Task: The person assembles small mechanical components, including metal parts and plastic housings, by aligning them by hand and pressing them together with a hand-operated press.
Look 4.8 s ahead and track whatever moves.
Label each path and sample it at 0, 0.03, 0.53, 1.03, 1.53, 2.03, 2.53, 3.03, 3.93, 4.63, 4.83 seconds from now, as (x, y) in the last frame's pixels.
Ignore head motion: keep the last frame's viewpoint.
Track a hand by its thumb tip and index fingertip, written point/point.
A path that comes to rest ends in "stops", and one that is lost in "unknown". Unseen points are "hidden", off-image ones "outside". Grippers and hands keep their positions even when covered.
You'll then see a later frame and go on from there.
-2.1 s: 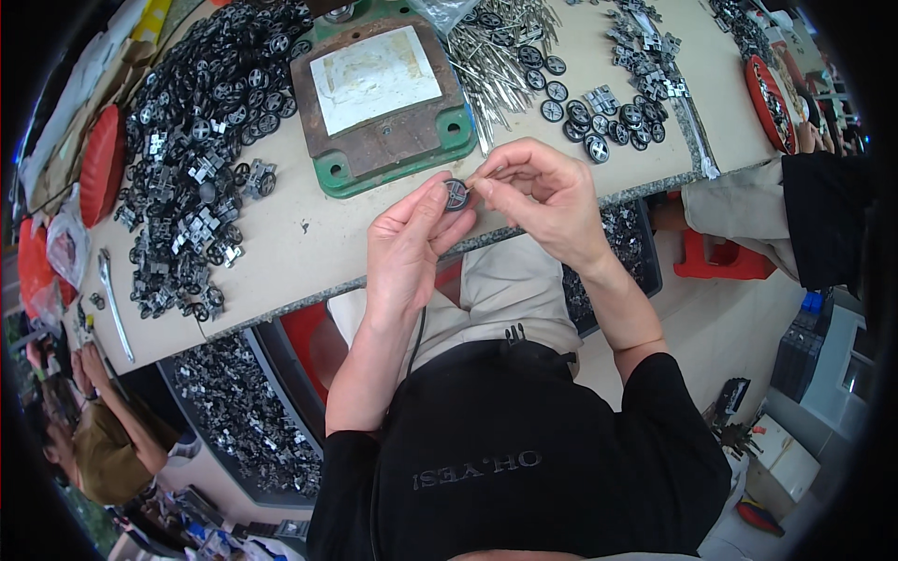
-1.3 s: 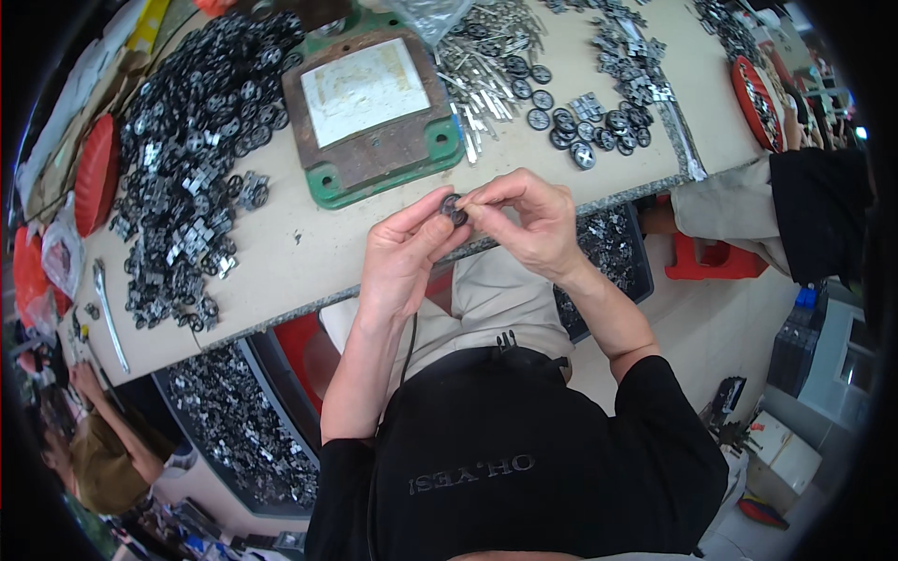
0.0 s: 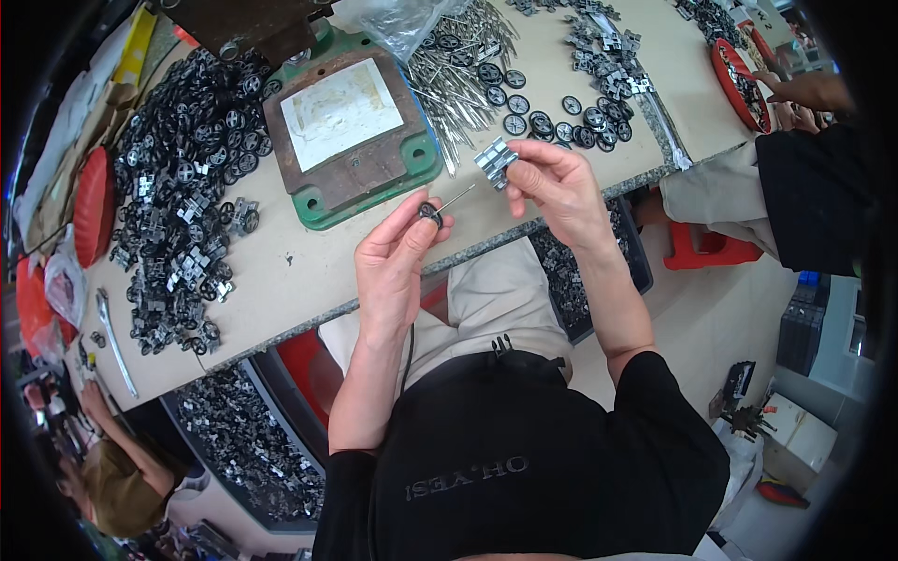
thin metal axle: (456, 198) (456, 198) (454, 199) (453, 201) (447, 212) (450, 214) (454, 216) (446, 216) hidden (447, 208) (451, 207)
gray plastic housing: (495, 161) (494, 163) (482, 171) (475, 174) (479, 187) (482, 188) (480, 195) (464, 200) (440, 211) stops
right hand: (515, 165)/(498, 149) (513, 167)/(496, 150) (499, 179)/(485, 160) (493, 175)/(477, 165) (489, 206)/(483, 192) (488, 202)/(483, 188) (482, 199)/(475, 184) (472, 217)/(464, 199) (466, 228)/(455, 183) (497, 190)/(476, 159) (485, 198)/(459, 175)

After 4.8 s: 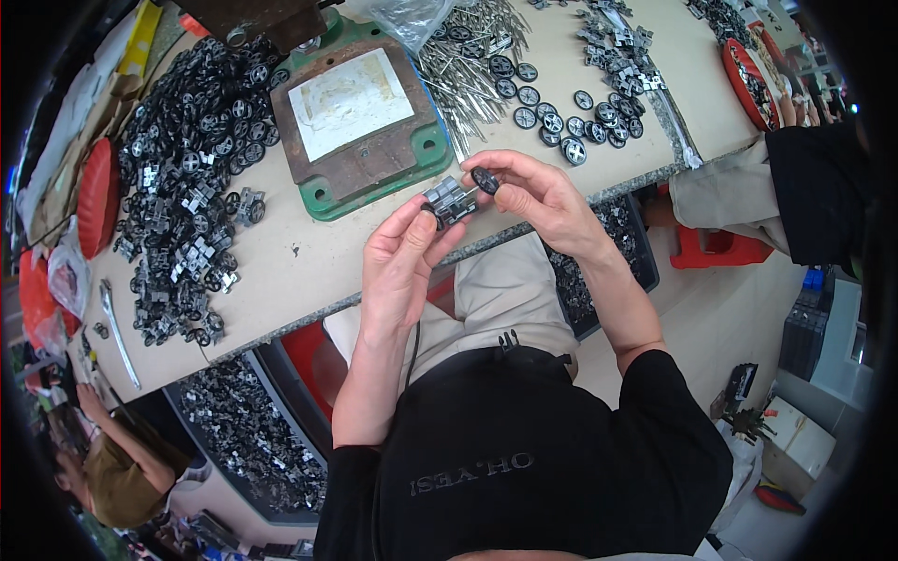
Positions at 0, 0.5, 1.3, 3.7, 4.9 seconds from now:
black spoked wheel: (484, 180) (478, 183) (467, 188) hidden hidden
left hand: (419, 214)/(436, 188) (438, 223)/(430, 192) (424, 226)/(417, 195) (227, 150)/(210, 142) unknown
right hand: (495, 190)/(468, 166) (484, 190)/(469, 181) (468, 195)/(462, 192) outside (478, 84)/(481, 80)

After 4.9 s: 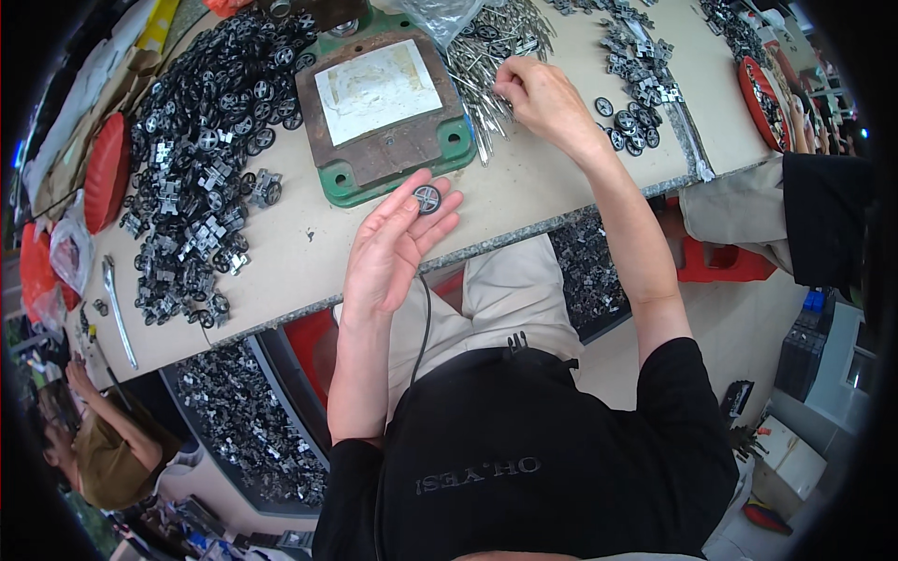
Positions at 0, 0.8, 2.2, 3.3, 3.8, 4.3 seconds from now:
thin metal axle: hidden (446, 187) hidden hidden (468, 203) (466, 203)
gray plastic housing: hidden hidden (566, 67) (552, 177) (499, 171) (497, 170)
right hand: (502, 83)/(505, 80) (455, 178)/(449, 170) (574, 75)/(578, 62) (552, 180)/(546, 155) (510, 187)/(498, 165) (508, 183)/(494, 162)

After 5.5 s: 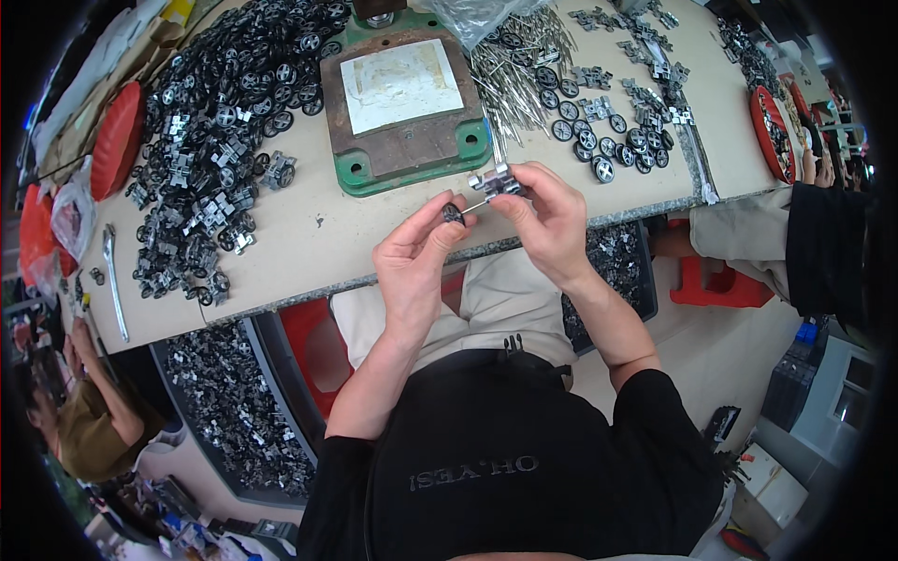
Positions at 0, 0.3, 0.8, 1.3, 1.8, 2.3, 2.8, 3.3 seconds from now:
thin metal axle: (476, 206) (481, 210) (497, 204) (495, 200) (494, 196) (490, 194) (493, 211) (493, 198)
gray plastic housing: (497, 184) (499, 184) (482, 197) (473, 204) (476, 200) (474, 200) (477, 208) (474, 198)
black spoked wheel: (568, 109) (568, 109) (568, 109) (566, 109) (516, 171) (503, 179) (514, 201) (510, 190)
left hand: (455, 224)/(448, 191) (458, 225)/(462, 198) (464, 222)/(460, 193) (444, 216)/(458, 191) (455, 214)/(469, 190) (455, 215)/(465, 190) (457, 222)/(469, 194) (466, 221)/(464, 186)
right hand: (498, 196)/(498, 170) (503, 204)/(504, 175) (487, 218)/(484, 193) (574, 110)/(577, 96) (531, 177)/(524, 161) (515, 194)/(512, 177) (526, 215)/(514, 181) (506, 199)/(500, 191)

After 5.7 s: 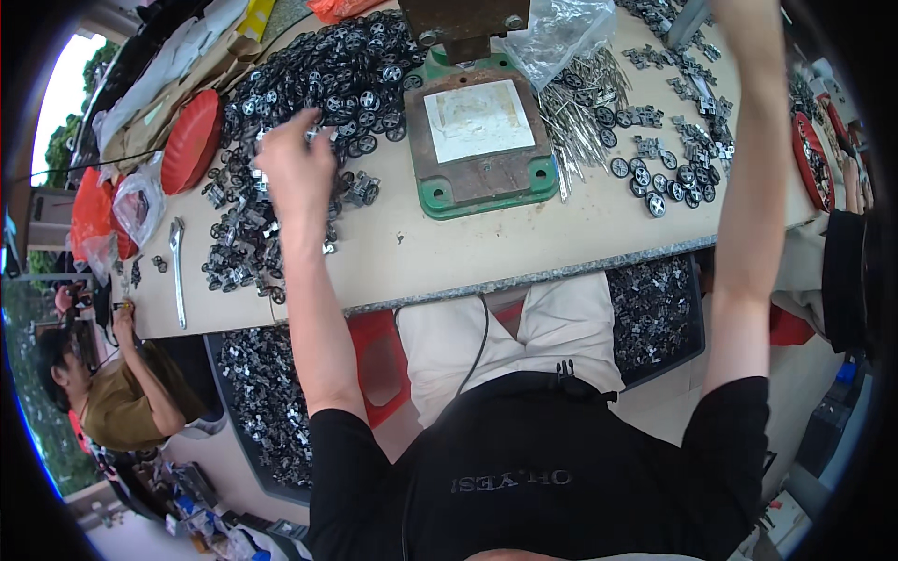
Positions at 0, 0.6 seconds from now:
left hand: (316, 137)/(298, 119) (391, 168)/(390, 141)

